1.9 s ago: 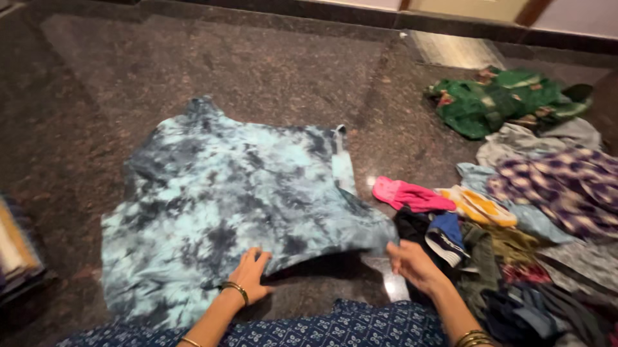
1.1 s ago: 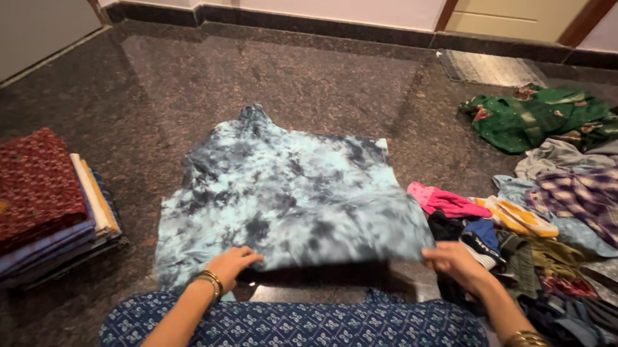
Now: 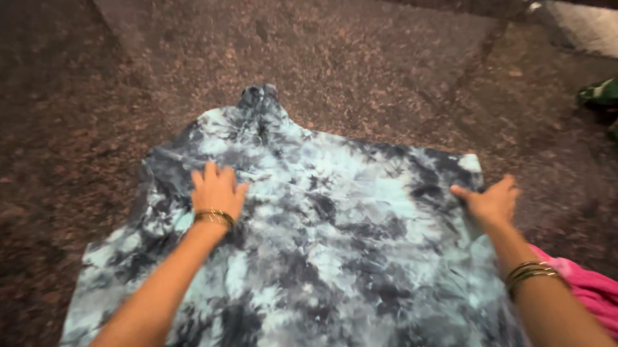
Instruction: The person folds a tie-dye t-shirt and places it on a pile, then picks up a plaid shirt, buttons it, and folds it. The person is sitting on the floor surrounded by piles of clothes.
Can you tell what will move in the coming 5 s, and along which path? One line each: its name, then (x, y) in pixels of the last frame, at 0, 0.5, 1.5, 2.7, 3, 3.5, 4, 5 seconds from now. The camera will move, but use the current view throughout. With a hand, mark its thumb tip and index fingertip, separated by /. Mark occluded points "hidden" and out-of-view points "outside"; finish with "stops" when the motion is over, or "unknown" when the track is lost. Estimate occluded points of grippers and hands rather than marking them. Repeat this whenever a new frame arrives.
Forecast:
blue tie-dye t-shirt: (309, 241) (311, 211) (305, 270) (307, 201) (309, 231) (309, 247) (307, 255) (315, 254)
left hand: (250, 186)/(236, 178) (268, 142)/(253, 110) outside (158, 282)/(146, 267) (138, 294)/(122, 275) (127, 320)/(112, 300) (129, 335)/(116, 315) (156, 296)/(126, 300)
right hand: (454, 189)/(510, 177) (415, 148)/(458, 129) outside (473, 257)/(490, 251) (488, 306)/(503, 300) (504, 303)/(520, 298) (504, 325)/(511, 330) (230, 254)/(237, 246)

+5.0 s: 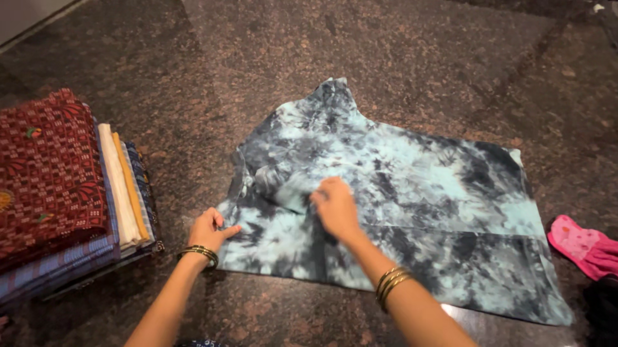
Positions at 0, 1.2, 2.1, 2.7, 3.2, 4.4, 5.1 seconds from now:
blue tie-dye t-shirt: (381, 210) (375, 198) (375, 209) (372, 207) (376, 210) (376, 218) (377, 209)
left hand: (238, 230)/(216, 228) (261, 168)/(257, 160) (231, 215)/(236, 206) (247, 197)/(226, 195) (238, 192)/(230, 191) (362, 288)/(360, 250) (372, 180)/(368, 165)
right hand: (313, 196)/(319, 191) (325, 188)/(332, 179) (306, 194)/(304, 187) (323, 211)/(327, 216) (318, 228)/(333, 222) (524, 296)/(550, 291) (418, 178)/(422, 158)

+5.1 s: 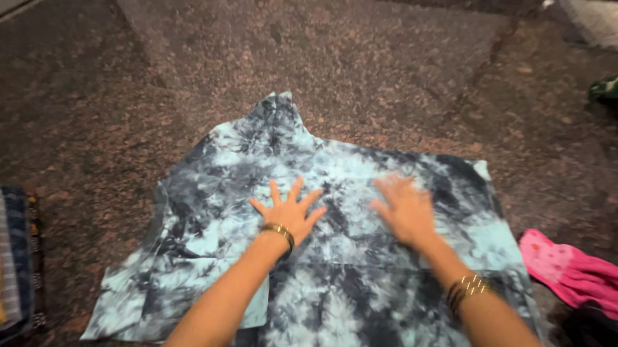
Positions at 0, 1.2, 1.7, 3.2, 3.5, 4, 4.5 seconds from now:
blue tie-dye t-shirt: (328, 246) (342, 257) (332, 289) (293, 258) (291, 261) (291, 276) (300, 306)
left hand: (319, 214)/(316, 194) (277, 166)/(279, 161) (260, 266)/(267, 252) (192, 224)/(180, 195) (187, 237)/(173, 197) (205, 239)/(206, 245) (199, 309)/(194, 279)
right hand: (373, 205)/(377, 181) (527, 207)/(522, 202) (535, 273)/(526, 263) (279, 220)/(280, 195) (285, 225)/(282, 198) (231, 260)/(243, 228) (290, 297)/(285, 281)

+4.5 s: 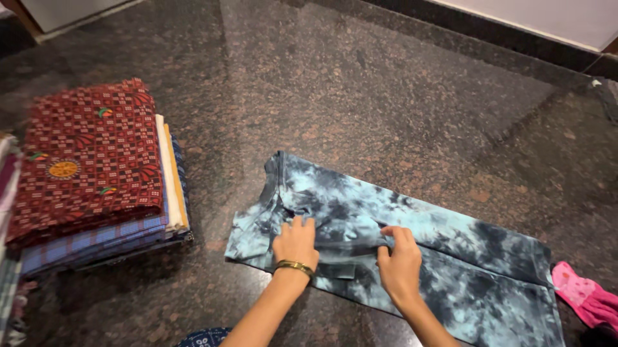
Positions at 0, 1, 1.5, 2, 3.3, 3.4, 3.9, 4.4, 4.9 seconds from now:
blue tie-dye t-shirt: (391, 253) (392, 237) (397, 244) (400, 245) (396, 246) (396, 246) (394, 240) (387, 235) (395, 237)
left hand: (309, 244)/(309, 223) (298, 206)/(297, 201) (314, 269)/(320, 230) (314, 198)/(313, 174) (280, 181)/(278, 174) (282, 180)/(276, 175) (293, 150)/(277, 148) (292, 153)/(279, 141) (358, 198)/(358, 184)
right hand: (385, 245)/(383, 234) (377, 259)/(359, 250) (370, 238)/(365, 232) (361, 211)/(390, 191) (363, 206)/(374, 202) (363, 201)/(373, 197) (368, 184)/(376, 180) (367, 178)/(373, 181) (389, 208)/(398, 193)

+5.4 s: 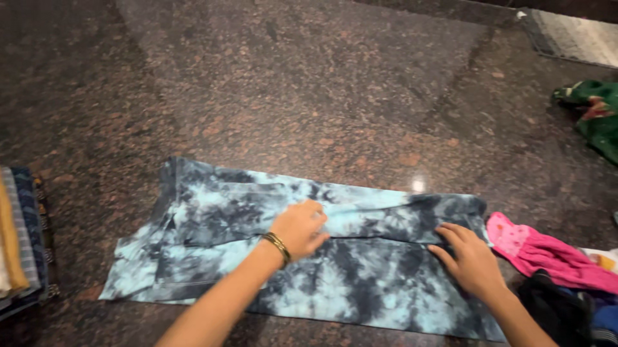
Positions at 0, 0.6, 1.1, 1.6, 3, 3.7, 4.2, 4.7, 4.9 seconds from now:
blue tie-dye t-shirt: (319, 251) (305, 250) (313, 251) (308, 253) (279, 256) (265, 235) (259, 230) (263, 238) (269, 247)
left hand: (324, 236)/(323, 220) (390, 230)/(382, 226) (349, 207)/(345, 201) (324, 245)/(331, 219) (187, 220)/(213, 212) (214, 225)/(182, 198) (201, 237)/(193, 201) (222, 246)/(208, 212) (255, 262)/(234, 237)
right hand: (432, 250)/(440, 230) (449, 231)/(450, 218) (496, 262)/(492, 250) (464, 250)/(490, 234) (293, 199)/(291, 207) (252, 206)/(245, 187) (219, 186)/(218, 163) (333, 233)/(348, 234) (341, 230)/(326, 229)

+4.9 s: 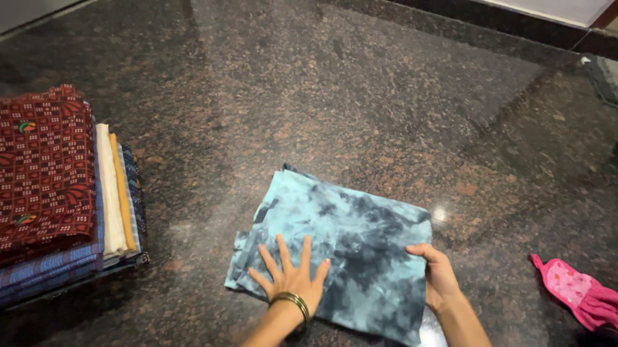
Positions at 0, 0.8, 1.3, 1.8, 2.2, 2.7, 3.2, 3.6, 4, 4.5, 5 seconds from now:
blue tie-dye t-shirt: (338, 253) (398, 235) (385, 264) (400, 284) outside hidden hidden hidden hidden hidden hidden
left hand: (327, 264)/(306, 239) (336, 205)/(349, 208) (346, 261)/(346, 239) (372, 276)/(368, 246) outside unknown
right hand: (409, 248)/(390, 244) (390, 312)/(382, 289) (440, 298)/(439, 298) (460, 319)/(441, 282) outside unknown

